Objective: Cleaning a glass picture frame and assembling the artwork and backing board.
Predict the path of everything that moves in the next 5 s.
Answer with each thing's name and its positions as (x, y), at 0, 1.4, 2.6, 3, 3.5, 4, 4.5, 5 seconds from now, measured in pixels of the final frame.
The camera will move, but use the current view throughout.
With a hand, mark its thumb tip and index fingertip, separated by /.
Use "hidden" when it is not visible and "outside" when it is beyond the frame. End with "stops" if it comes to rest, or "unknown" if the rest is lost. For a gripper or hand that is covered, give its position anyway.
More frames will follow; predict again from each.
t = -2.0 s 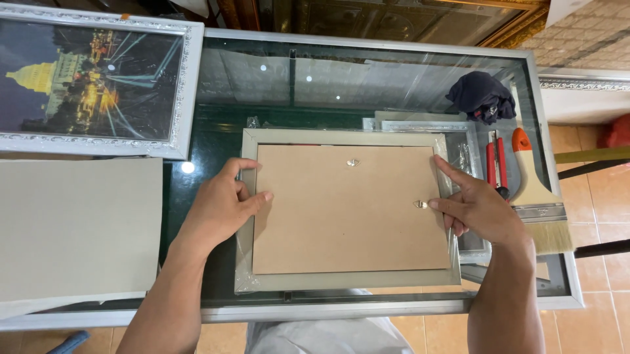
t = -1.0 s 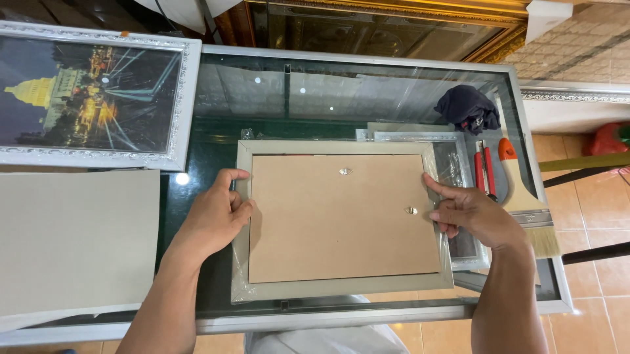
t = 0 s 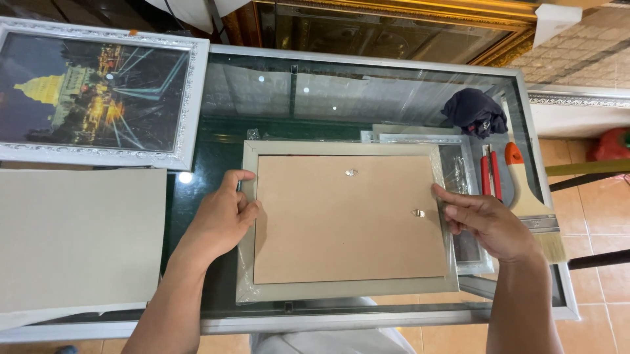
left hand: (257, 204)/(246, 177) (259, 229)/(243, 213) (260, 242)/(255, 224) (260, 242)/(254, 226) (264, 247)/(257, 226) (269, 231)/(266, 210) (276, 266)/(256, 237) (284, 284)/(259, 236)
right hand: (448, 211)/(435, 193) (443, 227)/(441, 200) (425, 229)/(433, 211) (424, 229)/(431, 212) (425, 228)/(432, 212) (423, 226)/(432, 210) (420, 266)/(437, 232) (418, 279)/(436, 244)

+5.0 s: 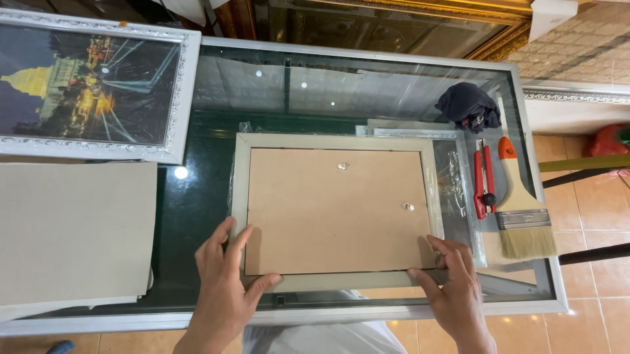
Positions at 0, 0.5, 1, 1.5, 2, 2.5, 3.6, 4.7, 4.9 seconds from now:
white picture frame: (337, 210) (340, 214) (339, 207) (341, 207) (337, 210) (338, 209) (335, 211) (328, 181) (326, 180)
left hand: (278, 277)/(253, 229) (271, 269)/(257, 232) (274, 150)/(277, 138) (292, 146)/(289, 140) (252, 200)/(237, 204) (256, 219)/(252, 215) (262, 232)/(250, 227) (190, 160)/(166, 183) (193, 161)/(169, 182)
right hand: (412, 273)/(430, 239) (419, 261)/(428, 238) (398, 153)/(397, 146) (395, 156)/(398, 147) (422, 205)/(436, 209) (427, 217)/(431, 215) (416, 224)/(428, 212) (464, 157)/(483, 174) (458, 158)/(481, 170)

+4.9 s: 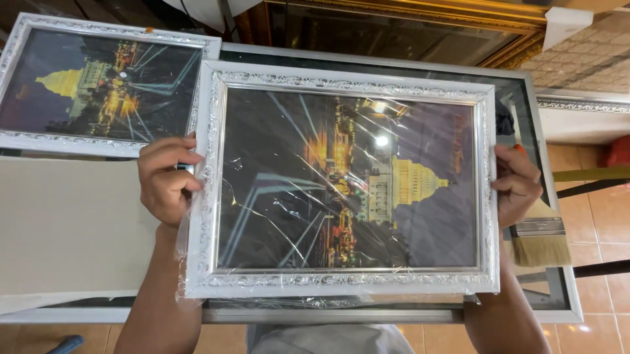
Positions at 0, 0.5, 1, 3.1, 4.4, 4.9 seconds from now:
white picture frame: (345, 182) (348, 183) (360, 135) (486, 194) hidden hidden
brown backing board: hidden hidden (355, 144) (489, 194) hidden hidden
left hand: (216, 159)/(193, 178) (220, 158)/(195, 175) (241, 162)/(191, 139) (294, 127)/(276, 128) (299, 128)/(282, 103) (304, 125)/(289, 92)
right hand: (476, 165)/(500, 178) (475, 170)/(502, 180) (456, 183)/(483, 163) (562, 290)/(540, 256) unknown

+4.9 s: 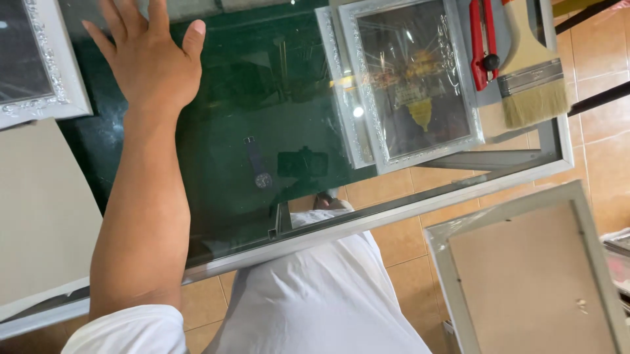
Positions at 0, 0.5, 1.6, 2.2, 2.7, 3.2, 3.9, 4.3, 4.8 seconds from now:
white picture frame: hidden (436, 260) (402, 92) (355, 77) stops
brown backing board: hidden (438, 261) (402, 92) (354, 89) stops
white picture frame: (25, 54) (25, 54) (25, 54) outside outside (90, 15) (252, 114) (276, 125) (275, 116)
left hand: (198, 27)/outside (197, 27)/outside (184, 33)/outside unknown

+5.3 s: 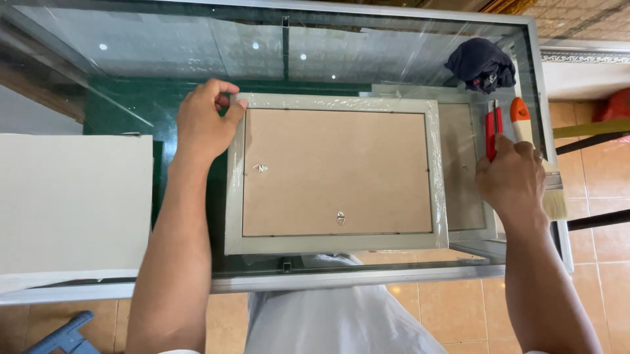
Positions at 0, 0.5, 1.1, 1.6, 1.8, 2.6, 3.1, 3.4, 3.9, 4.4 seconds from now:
red utility knife: (494, 133) (433, 129) (262, 125) (282, 237) (274, 125) (413, 111) (444, 120) (450, 168) (408, 187) (261, 124)
right hand: (488, 158)/(497, 142) (431, 155)/(436, 119) (268, 134)/(262, 124) (296, 238)/(272, 217) (296, 140)/(270, 126) (440, 116)/(414, 106) (457, 130)/(448, 114) (462, 178)/(455, 160) (415, 208)/(407, 176) (269, 137)/(261, 118)

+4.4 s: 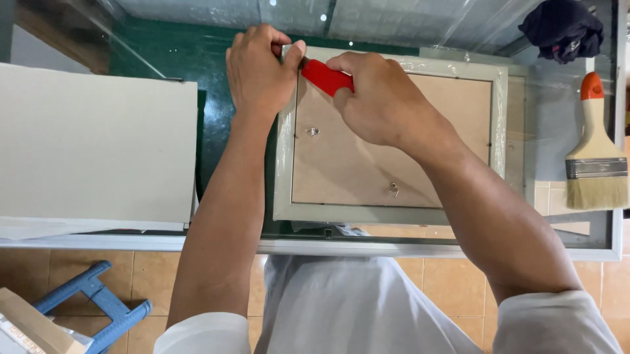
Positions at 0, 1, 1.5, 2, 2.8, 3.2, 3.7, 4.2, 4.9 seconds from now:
red utility knife: (330, 79) (471, 206) (460, 124) (357, 49) (556, 92) (559, 199) (571, 96) (603, 74) (603, 74)
left hand: (302, 47)/(286, 47) (298, 50)/(287, 52) (295, 45)/(282, 49) (292, 44)/(281, 47) (293, 43)/(283, 47) (296, 43)/(284, 48) (295, 45)/(283, 49) (322, 54)/(316, 42) (337, 68)/(335, 67)
right hand: (340, 94)/(330, 72) (511, 218)/(468, 202) (466, 134)/(438, 118) (384, 64)/(353, 57) (541, 111)/(533, 88) (542, 213)/(531, 194) (549, 131)/(559, 106) (493, 100)/(499, 90) (460, 80)/(463, 74)

